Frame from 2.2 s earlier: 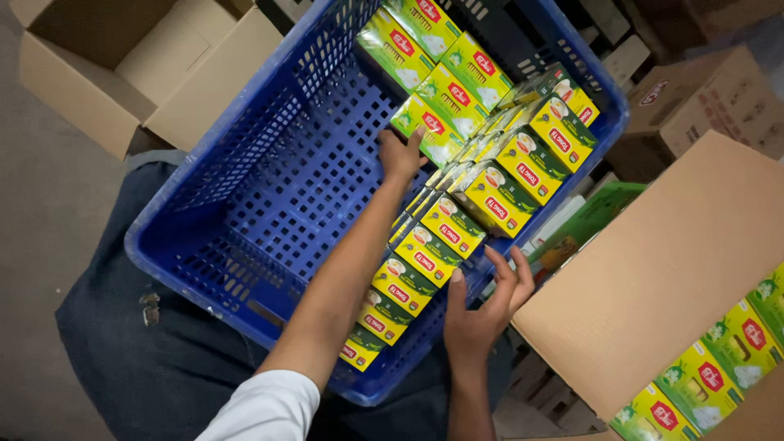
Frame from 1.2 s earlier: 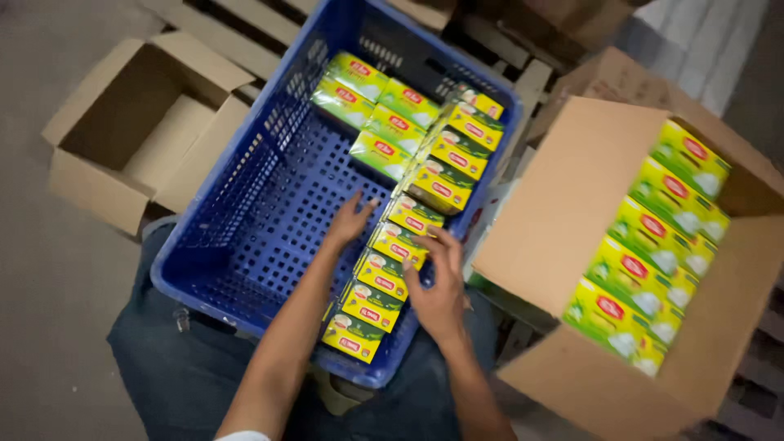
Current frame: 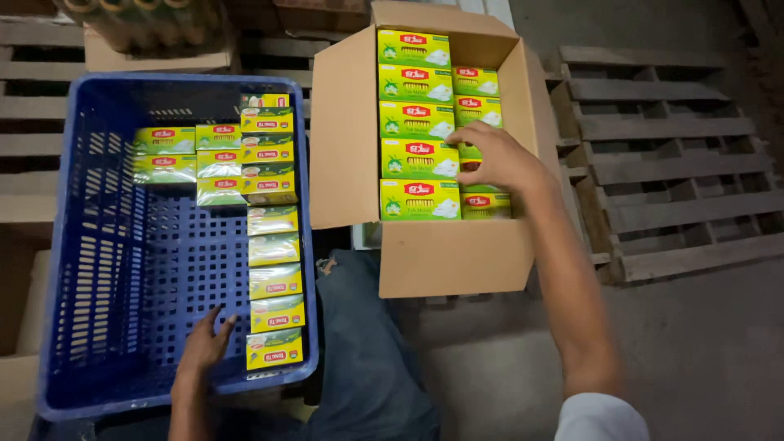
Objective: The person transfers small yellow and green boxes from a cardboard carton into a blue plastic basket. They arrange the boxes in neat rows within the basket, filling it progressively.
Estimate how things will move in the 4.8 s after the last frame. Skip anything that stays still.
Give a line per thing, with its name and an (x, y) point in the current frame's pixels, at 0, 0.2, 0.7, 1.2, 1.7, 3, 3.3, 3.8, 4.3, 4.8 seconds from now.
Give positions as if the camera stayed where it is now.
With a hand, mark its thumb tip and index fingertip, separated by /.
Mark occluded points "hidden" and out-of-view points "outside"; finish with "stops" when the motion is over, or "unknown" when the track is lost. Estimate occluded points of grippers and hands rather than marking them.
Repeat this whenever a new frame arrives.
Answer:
yellow-green tea box: (419, 158) (418, 159) (420, 161) (434, 160) (459, 163) (162, 281) (158, 274) (172, 249) (167, 223) (160, 219)
left hand: (236, 316)/(221, 304) (236, 317)/(222, 305) (241, 318)/(223, 308) (242, 324)/(228, 307) (245, 321)/(229, 305) (148, 278)/(112, 287) (141, 264)/(125, 270) (156, 243)/(146, 257) (152, 223)/(161, 229) (147, 222)/(153, 225)
right hand: (458, 179)/(449, 144) (462, 181)/(451, 145) (458, 191)/(455, 145) (460, 189)/(456, 145) (471, 200)/(477, 145) (222, 301)/(186, 259) (202, 303)/(166, 256) (192, 298)/(173, 261) (200, 299)/(183, 270) (193, 312)/(183, 283)

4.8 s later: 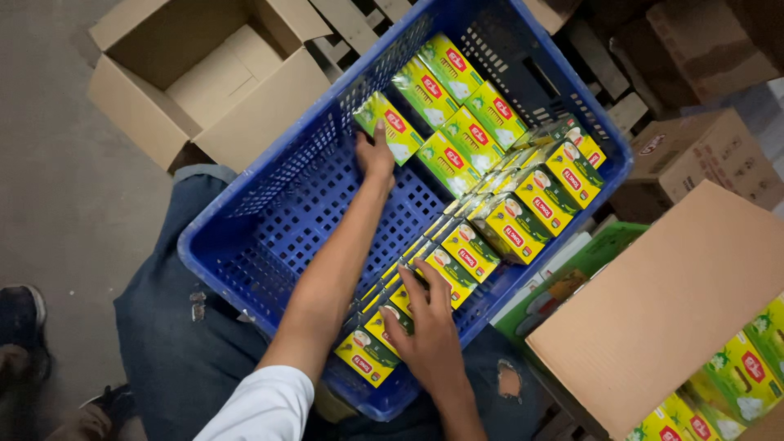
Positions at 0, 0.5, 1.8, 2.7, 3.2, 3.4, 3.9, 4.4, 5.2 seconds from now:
yellow-green tea box: (388, 127) (404, 117) stops
yellow-green tea box: (662, 431) (662, 431) (662, 431) (662, 431) (662, 431) (662, 431) (662, 431) (662, 431) outside
left hand: (379, 121)/(375, 122) (401, 113)/(385, 120) (391, 130)/(371, 117) (375, 134)/(375, 127) (394, 174)/(376, 163) (397, 225)/(383, 189) (365, 297)/(356, 258) (366, 294)/(357, 257) (377, 321)/(375, 277)
right hand: (385, 308)/(398, 270) (389, 306)/(401, 269) (389, 322)/(397, 282) (389, 323)/(399, 284) (378, 345)/(386, 302) (377, 407)/(385, 362) outside outside outside

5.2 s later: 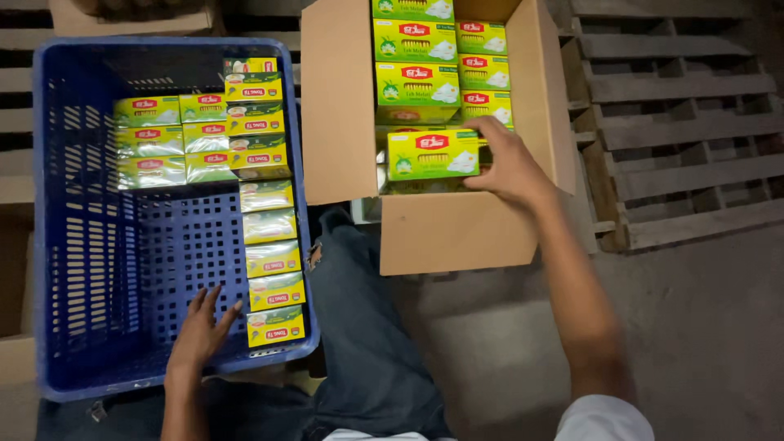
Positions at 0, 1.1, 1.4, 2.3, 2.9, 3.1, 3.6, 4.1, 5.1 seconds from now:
yellow-green tea box: (432, 153) (193, 239) (162, 267) (225, 209) (221, 208) (221, 204) (222, 203) (217, 204) (215, 200)
left hand: (237, 307)/(218, 286) (155, 296)/(153, 280) (140, 275)/(123, 271) (207, 208)/(191, 226) (207, 208)/(184, 229) (203, 207)/(189, 226) (205, 205)/(188, 223) (205, 208)/(187, 225) (209, 221)/(199, 234)
right hand: (468, 180)/(463, 129) (238, 271)/(199, 222) (191, 283)/(150, 244) (175, 253)/(166, 222) (179, 261)/(172, 232) (183, 264)/(175, 237) (185, 270)/(176, 244) (192, 273)/(186, 247) (189, 277)/(174, 248)

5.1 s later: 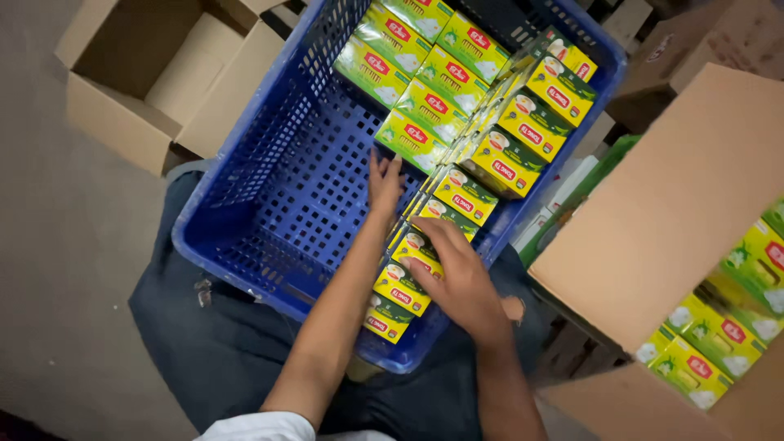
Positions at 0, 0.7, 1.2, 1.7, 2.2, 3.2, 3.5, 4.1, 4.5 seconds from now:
yellow-green tea box: (762, 263) (762, 263) outside (754, 267) (776, 297) (454, 199) (392, 196) (327, 137) (348, 109)
left hand: (400, 157)/(372, 152) (375, 231)/(373, 211) (372, 231)/(371, 210) (381, 239)/(376, 214) (386, 246)/(380, 221) (384, 234)/(372, 183) (388, 220)/(354, 171) (327, 135)/(303, 146) (348, 107)/(322, 112)
right hand: (405, 260)/(411, 219) (653, 423)/(660, 411) (762, 309)/outside (734, 310)/outside (755, 350)/outside (460, 256)/(510, 194) (404, 243)/(434, 187) (387, 231)/(401, 185) (388, 257)/(388, 214)

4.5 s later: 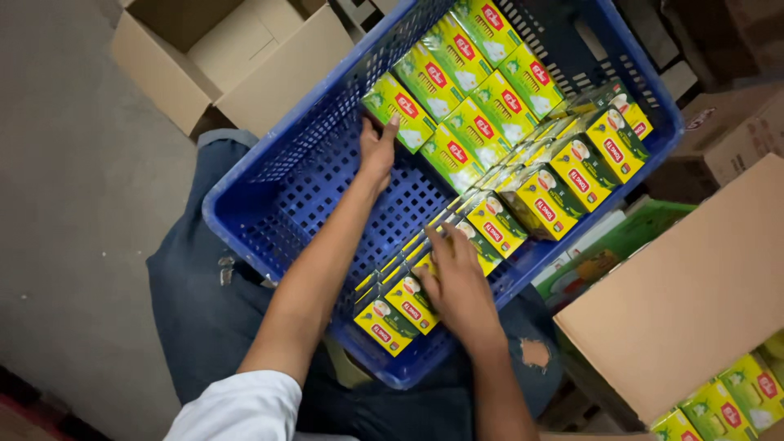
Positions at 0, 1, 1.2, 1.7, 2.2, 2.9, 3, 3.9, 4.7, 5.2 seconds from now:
left hand: (402, 110)/(371, 108) (405, 111)/(382, 123) (392, 123)/(383, 137) (401, 128)/(376, 116) (375, 114)/(377, 105) (418, 147)/(397, 135) (429, 168)/(410, 152) (377, 262)/(375, 232) (384, 261)/(380, 234) (396, 273)/(396, 230)
right hand: (418, 269)/(427, 226) (411, 275)/(424, 231) (411, 277)/(426, 233) (412, 278)/(428, 238) (409, 283)/(425, 243) (420, 298)/(428, 249) (429, 307)/(440, 259) outside (773, 350)/outside outside

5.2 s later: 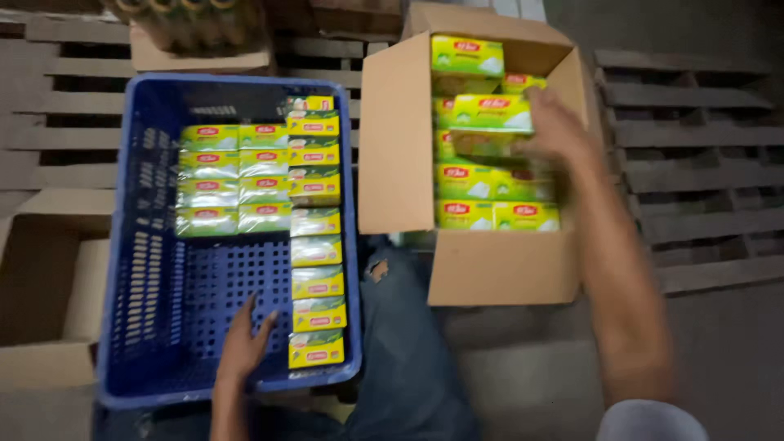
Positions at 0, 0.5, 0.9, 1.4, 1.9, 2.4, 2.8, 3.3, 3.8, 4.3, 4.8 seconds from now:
yellow-green tea box: (492, 114) (363, 119) (247, 243) (228, 230) (228, 140) (252, 127) stops
left hand: (274, 317)/(255, 294) (252, 307)/(238, 286) (225, 269)/(208, 252) (215, 237)/(192, 247) (198, 147)/(197, 161) (227, 132)/(225, 142) (229, 129)/(228, 141) (243, 135)/(226, 139) (256, 149)/(206, 144) (263, 214)/(249, 197) (269, 314)/(257, 299)
right hand: (511, 152)/(525, 95) (386, 165)/(387, 95) (277, 263)/(244, 213) (252, 256)/(244, 214) (255, 299)/(244, 277) (267, 303)/(253, 276) (269, 301)/(258, 276) (272, 304)/(259, 279) (266, 301)/(253, 274) (260, 309)/(248, 282) (414, 256)/(406, 235)

